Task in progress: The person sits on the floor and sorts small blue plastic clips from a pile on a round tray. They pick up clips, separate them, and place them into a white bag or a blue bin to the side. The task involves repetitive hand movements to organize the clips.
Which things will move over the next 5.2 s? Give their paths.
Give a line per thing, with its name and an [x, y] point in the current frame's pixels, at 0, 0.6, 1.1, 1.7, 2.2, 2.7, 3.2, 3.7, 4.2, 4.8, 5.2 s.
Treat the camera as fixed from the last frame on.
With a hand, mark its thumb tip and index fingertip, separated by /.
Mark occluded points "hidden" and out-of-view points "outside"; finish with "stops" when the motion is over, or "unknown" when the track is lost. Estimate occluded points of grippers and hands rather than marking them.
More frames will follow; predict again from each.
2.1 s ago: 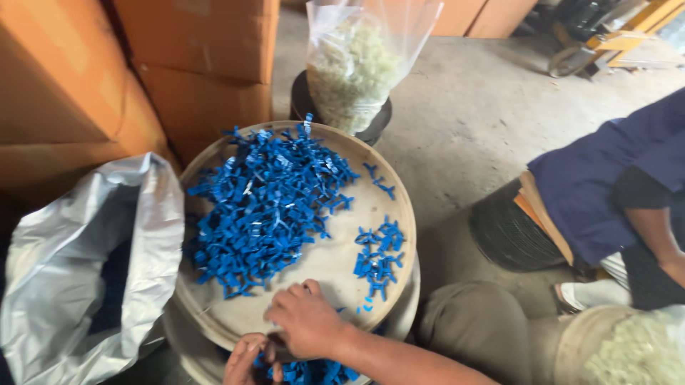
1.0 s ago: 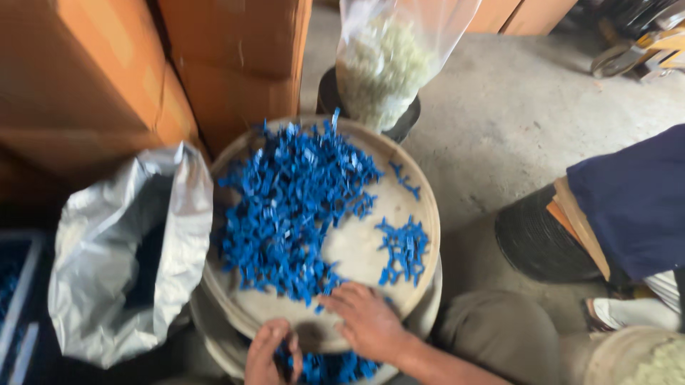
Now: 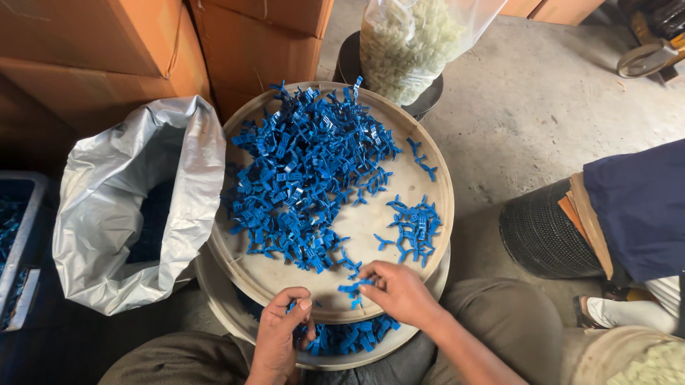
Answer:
bunch of blue plastic clips: [302, 329] [308, 324] [310, 332] [316, 335] [311, 332] [306, 329] [304, 321] [319, 329] [313, 334] [341, 319] [333, 335]
left hand: [307, 302]/[308, 296] [302, 296]/[316, 294] [315, 301]/[319, 303] [323, 308]/[329, 307] [327, 309]/[328, 307] [308, 301]/[308, 297] [313, 306]/[312, 302] [315, 298]/[324, 309] [315, 303]/[318, 314] [353, 322]/[342, 330] [337, 306]/[341, 315]
right hand: [363, 289]/[363, 277] [359, 288]/[361, 272] [349, 269]/[352, 248] [368, 265]/[357, 252] [340, 327]/[343, 317] [341, 272]/[349, 245] [352, 276]/[354, 265] [325, 324]/[327, 314] [342, 279]/[345, 277] [348, 295]/[356, 299] [369, 282]/[369, 288]

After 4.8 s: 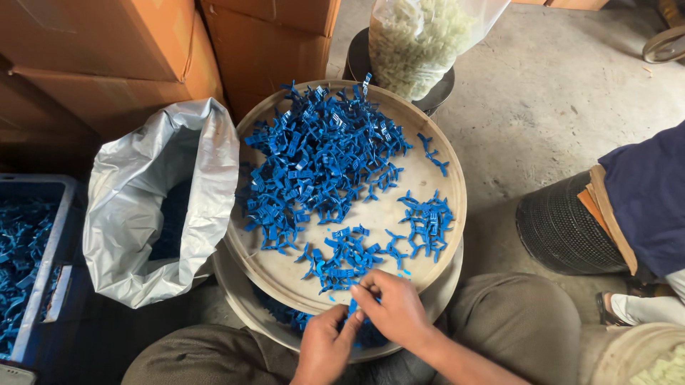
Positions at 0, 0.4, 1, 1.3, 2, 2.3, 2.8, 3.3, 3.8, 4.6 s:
bunch of blue plastic clips: [349, 314] [342, 330] [315, 333] [332, 328] [347, 326] [326, 339] [331, 345] [331, 315] [350, 335] [324, 330]
left hand: [361, 318]/[350, 326] [345, 302]/[349, 310] [316, 309]/[319, 306] [342, 306]/[341, 299] [354, 341]/[353, 342] [330, 314]/[333, 321] [339, 315]/[342, 312] [342, 305]/[345, 316] [357, 337]/[356, 355] [322, 312]/[330, 298]
right hand: [354, 290]/[363, 294] [376, 278]/[376, 284] [362, 286]/[360, 273] [371, 278]/[370, 277] [353, 321]/[361, 310] [389, 265]/[398, 258] [374, 294]/[371, 287] [359, 313]/[363, 316] [350, 324]/[354, 321] [369, 278]/[368, 262]

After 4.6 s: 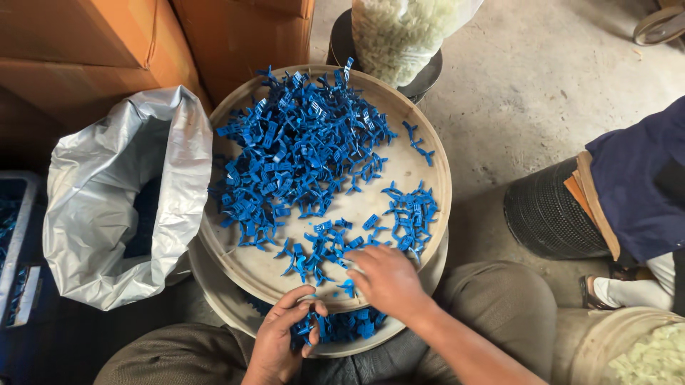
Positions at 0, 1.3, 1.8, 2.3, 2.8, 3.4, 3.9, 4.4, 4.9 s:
bunch of blue plastic clips: [305, 324] [310, 329] [304, 322] [309, 308] [312, 312] [324, 315] [332, 309] [326, 312] [324, 311]
left hand: [303, 306]/[312, 291] [312, 311]/[317, 304] [307, 306]/[310, 301] [319, 302]/[320, 309] [322, 321]/[321, 332] [326, 323]/[326, 331] [329, 311]/[331, 313] [326, 312]/[324, 303] [323, 307]/[326, 302]
right hand: [351, 271]/[350, 254] [369, 264]/[372, 252] [360, 262]/[362, 254] [334, 325]/[336, 317] [372, 292]/[363, 282] [346, 308]/[344, 301] [347, 301]/[343, 302] [339, 300]/[335, 301] [332, 314]/[328, 302]

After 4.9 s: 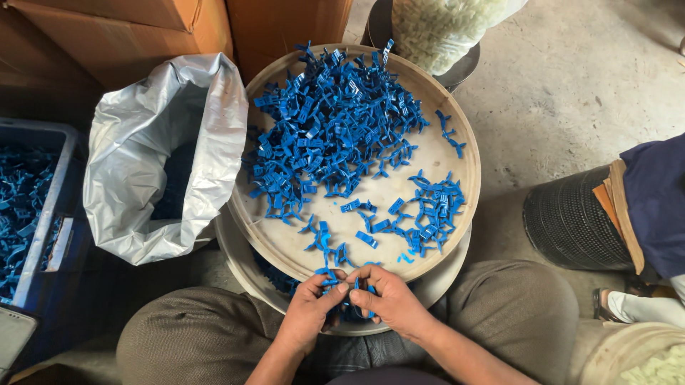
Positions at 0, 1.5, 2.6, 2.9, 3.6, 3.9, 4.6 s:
bunch of blue plastic clips: [345, 291] [342, 298] [343, 329] [333, 317] hidden hidden hidden
small pile of blue clips: [436, 210] [436, 210] [436, 210] [436, 210] [436, 210] [436, 210] [455, 196]
left hand: [344, 287]/[347, 282] [343, 286]/[351, 295] [362, 326]/[354, 339] [340, 298]/[343, 308] [140, 163]/[130, 155] [290, 246]/[283, 229] [353, 259]/[347, 233]
right hand: [354, 294]/[349, 283] [359, 285]/[359, 281] [354, 303]/[346, 293] [387, 253]/[389, 255] [424, 216]/[417, 214] [394, 216]/[392, 208] [398, 227]/[390, 208]

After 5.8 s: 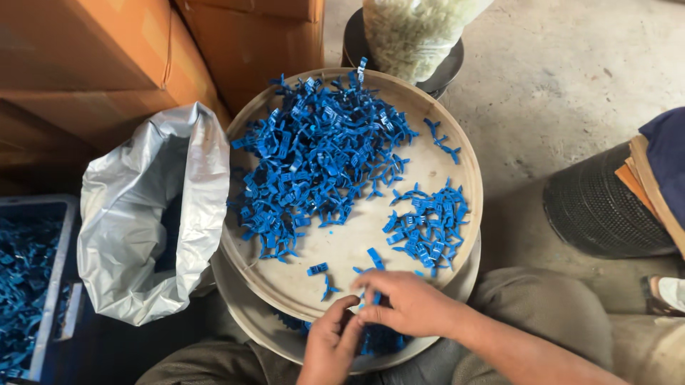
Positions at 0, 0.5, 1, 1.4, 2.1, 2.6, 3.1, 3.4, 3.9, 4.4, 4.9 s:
few blue plastic clips: [366, 304] [346, 320] [154, 274] [152, 267] hidden hidden hidden hidden hidden hidden hidden
small bunch of blue clips: hidden hidden hidden hidden hidden hidden hidden [358, 223] [313, 252] [313, 246] hidden
left hand: [359, 317]/[358, 306] [344, 315]/[345, 307] [146, 290]/[144, 288] [164, 263]/[159, 269] [313, 288]/[301, 280] [305, 292]/[296, 288] [302, 287]/[293, 284] [319, 268]/[304, 245] [305, 260]/[295, 247] [313, 261]/[298, 247] [284, 259]/[279, 261]
right hand: [362, 317]/[359, 289] [355, 310]/[360, 303] [327, 318]/[308, 287] [363, 303]/[360, 291] [386, 189]/[383, 162] [402, 201]/[392, 196] [392, 220]/[379, 216] [370, 233]/[366, 222] [339, 257]/[335, 237] [341, 249]/[344, 257] [372, 254]/[382, 242]

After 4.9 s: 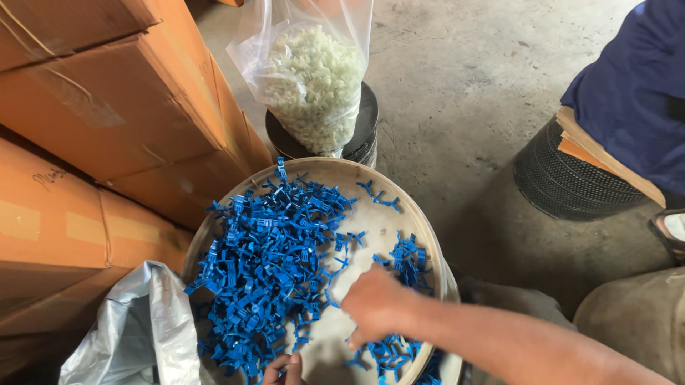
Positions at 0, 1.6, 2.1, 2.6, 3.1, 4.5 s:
small bunch of blue clips: hidden hidden hidden [308, 379] outside outside
right hand: [358, 335]/[364, 315] [364, 321]/[347, 300] [370, 253]/[361, 248] outside [385, 308]/[383, 303] [347, 369]/[343, 357]

